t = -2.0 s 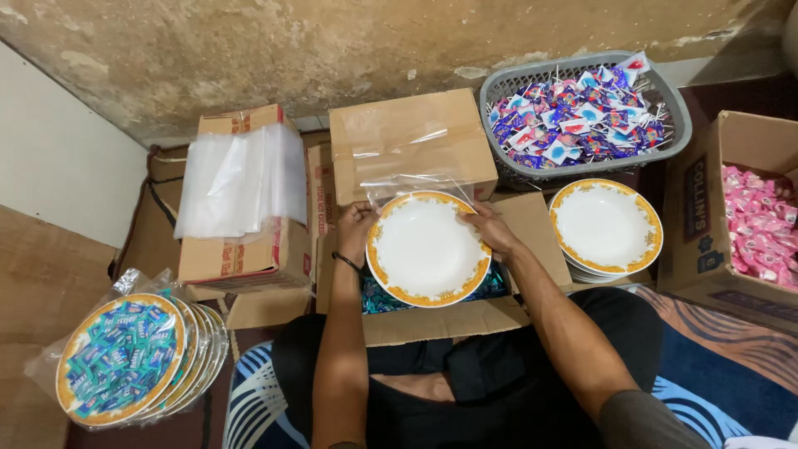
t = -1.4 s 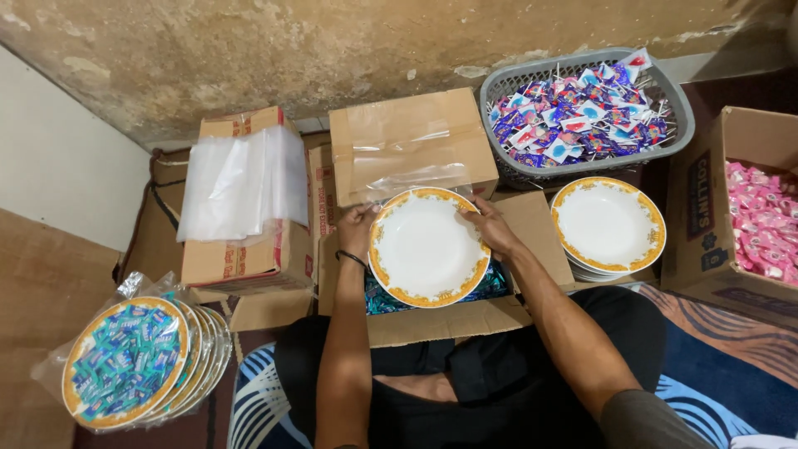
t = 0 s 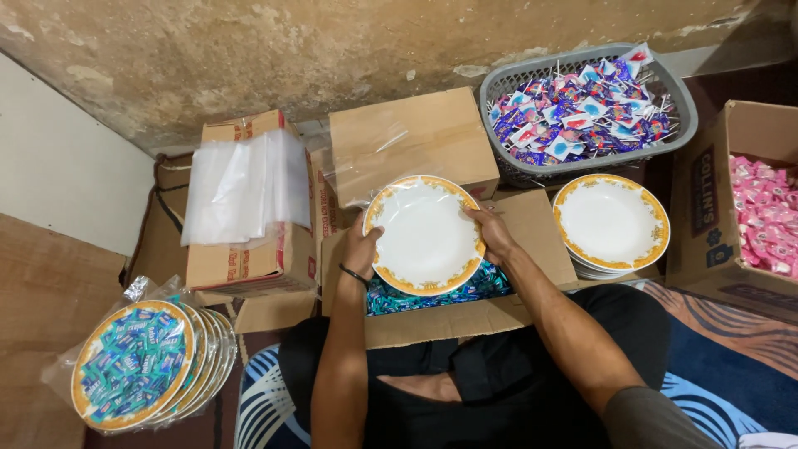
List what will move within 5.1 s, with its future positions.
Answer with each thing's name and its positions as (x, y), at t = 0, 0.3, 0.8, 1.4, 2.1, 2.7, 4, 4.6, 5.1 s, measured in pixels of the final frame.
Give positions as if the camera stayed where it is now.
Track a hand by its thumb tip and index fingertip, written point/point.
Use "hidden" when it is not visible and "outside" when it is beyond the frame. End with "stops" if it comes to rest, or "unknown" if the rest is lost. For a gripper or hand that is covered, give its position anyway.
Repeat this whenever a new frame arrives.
clear plastic bag: (384, 162) (401, 165) (394, 161) (391, 158) (394, 166) (398, 159) (399, 146) stops
left hand: (388, 230)/(379, 209) (391, 228)/(385, 206) (382, 212)/(385, 209) (366, 214)/(366, 206) (379, 225)/(384, 215) (374, 217)/(378, 214) (392, 196)/(371, 187) (378, 186)/(358, 161) (367, 189)/(376, 179)
right hand: (463, 210)/(462, 199) (465, 191)/(458, 197) (460, 207)/(462, 201) (466, 202)/(463, 189) (461, 206)/(460, 199) (468, 197)/(467, 193) (461, 199)/(457, 190) (471, 197)/(468, 186) (465, 200)/(464, 180)

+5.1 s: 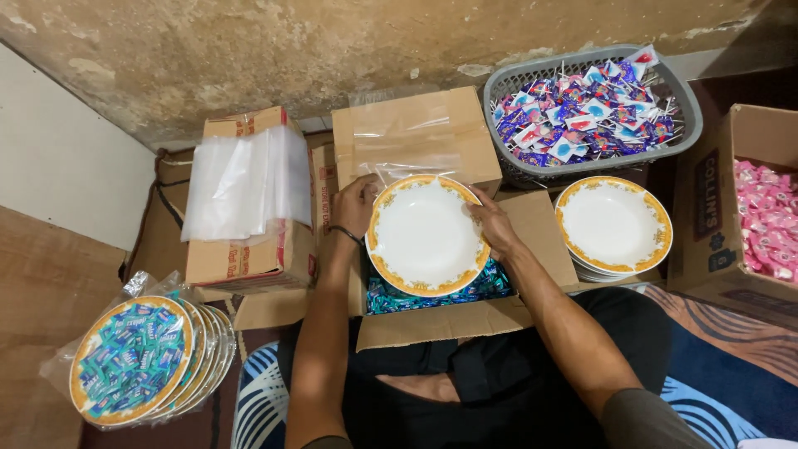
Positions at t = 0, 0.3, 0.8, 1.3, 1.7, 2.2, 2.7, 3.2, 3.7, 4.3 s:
clear plastic bag: (404, 142) (405, 149) (404, 152) (403, 157) (397, 159) (399, 149) (400, 157) (399, 157) (398, 164) (400, 156)
left hand: (369, 190)/(378, 179) (374, 202)/(390, 190) (370, 217)/(383, 202) (369, 198)/(367, 197) (371, 215)/(359, 208) (367, 194)/(346, 176) (369, 213)/(365, 197) (382, 209)/(369, 193) (382, 218)/(378, 214) (389, 197)/(364, 183)
right hand: (468, 202)/(466, 182) (469, 205)/(465, 185) (473, 198)/(470, 192) (468, 202)/(468, 200) (464, 202)/(464, 192) (464, 203)/(461, 192) (472, 200)/(470, 191) stops

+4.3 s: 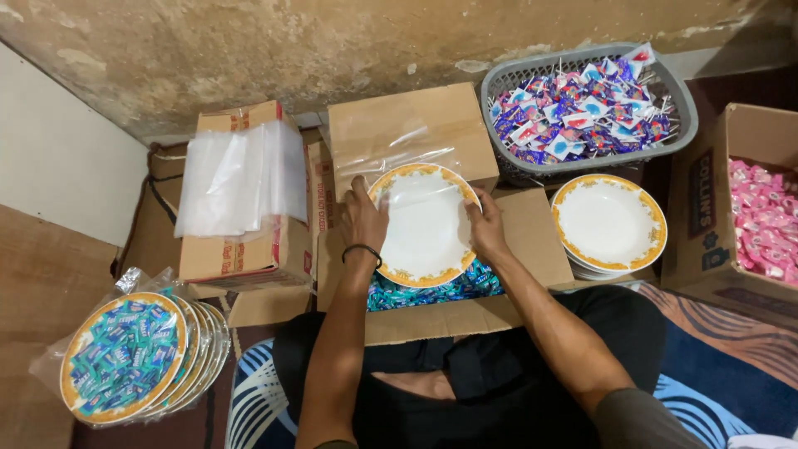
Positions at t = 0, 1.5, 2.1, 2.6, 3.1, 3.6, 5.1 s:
white plate with orange patterned rim: (424, 224) (429, 233) (431, 233) (430, 234) (424, 229) (426, 227) (430, 205)
clear plastic bag: (399, 155) (413, 165) (415, 164) (417, 167) (412, 173) (407, 176) (416, 165)
left hand: (388, 196)/(363, 182) (371, 201)/(367, 192) (381, 219)/(367, 214) (370, 210)/(363, 206) (360, 209)/(356, 197) (365, 202)/(355, 206) (353, 195)/(355, 200)
right hand: (467, 200)/(466, 188) (462, 203)/(460, 191) (461, 206)/(467, 199) (453, 215)/(458, 205) (453, 214)/(461, 200) (456, 214)/(466, 200) (471, 204)/(478, 195)

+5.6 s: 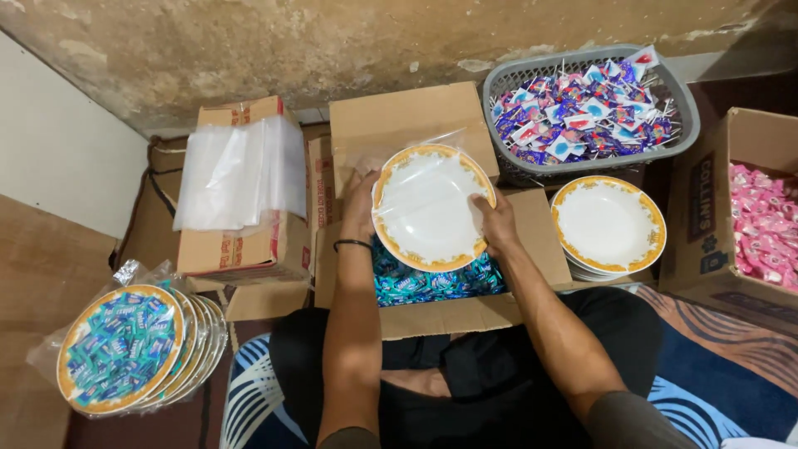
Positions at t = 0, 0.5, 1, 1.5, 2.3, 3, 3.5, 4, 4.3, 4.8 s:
white plate with orange patterned rim: (434, 207) (432, 210) (421, 235) (428, 225) (433, 211) (436, 203) (438, 200) (443, 208) (439, 226) (438, 229)
clear plastic bag: (411, 165) (407, 164) (388, 149) (410, 151) (425, 146) (434, 156) (430, 158) (417, 169) (411, 172) (396, 168)
left hand: (380, 171)/(377, 169) (370, 150)/(381, 157) (359, 120)/(369, 136) (384, 163)/(380, 141) (398, 184)/(380, 151) (399, 196)/(379, 164) (385, 189)/(372, 169) (388, 181)/(376, 156) (378, 192)/(379, 159) (374, 187)/(360, 155)
right hand: (473, 194)/(477, 184) (470, 196)/(474, 190) (455, 208)/(458, 197) (464, 199)/(468, 179) (462, 203)/(471, 192) (473, 197)/(484, 181) (468, 201)/(476, 187) (466, 198)/(467, 186) (458, 205)/(460, 180) (465, 206)/(466, 180)

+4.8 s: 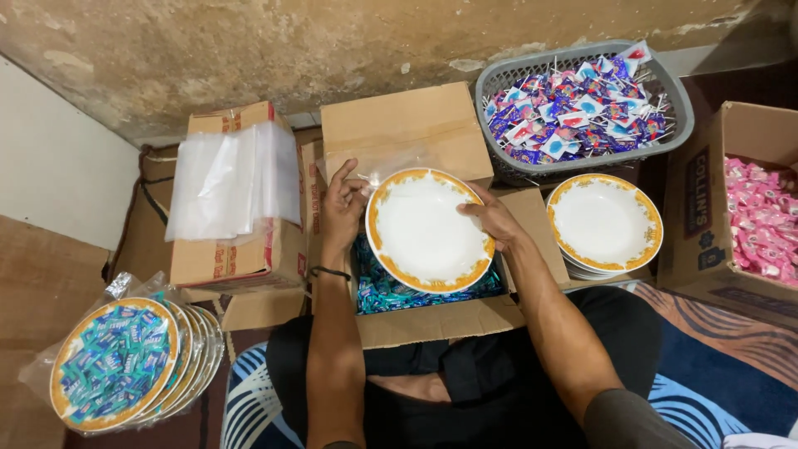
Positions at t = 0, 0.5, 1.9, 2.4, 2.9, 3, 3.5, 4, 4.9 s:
white plate with orange patterned rim: (430, 231) (422, 216) (417, 197) (419, 195) (414, 182) (411, 178) (412, 182) (411, 201) (415, 160)
clear plastic bag: (387, 172) (394, 164) (396, 162) (394, 160) (395, 159) (395, 157) (400, 153) (387, 168) (334, 152)
left hand: (364, 192)/(350, 159) (358, 196)/(340, 177) (348, 188)/(340, 191) (358, 193)/(352, 199) (349, 177)/(340, 175) (346, 180)/(333, 168) (342, 176)/(324, 162) (349, 160)/(307, 131) (309, 160)/(254, 116)
right hand: (456, 208)/(457, 182) (457, 200)/(460, 191) (456, 199)/(467, 196) (460, 202)/(471, 202) (457, 192)/(469, 191) (457, 188)/(467, 187) (453, 175)/(459, 169) (442, 179)/(445, 175) (456, 143)/(464, 135)

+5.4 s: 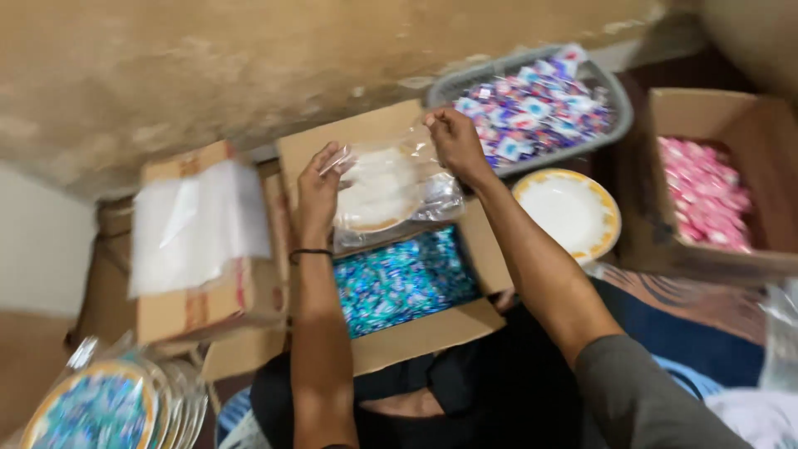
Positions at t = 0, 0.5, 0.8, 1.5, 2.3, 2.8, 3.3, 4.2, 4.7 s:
clear plastic bag: (393, 181) (552, 172) (641, 182) (783, 228) outside outside hidden hidden hidden
left hand: (340, 166)/(334, 142) (516, 143)/(507, 142) (584, 145)/(583, 139) (716, 203)/(714, 179) (784, 279)/(793, 242) (622, 191)/(630, 156) (213, 271)/(201, 252) (209, 268)/(186, 258) (214, 249)/(193, 233)
right hand: (430, 118)/(425, 120) (597, 165)/(595, 162) (704, 157)/(698, 159) outside outside (790, 193)/outside (322, 237)/(316, 226) (247, 228)/(240, 222) (255, 243)/(257, 245)

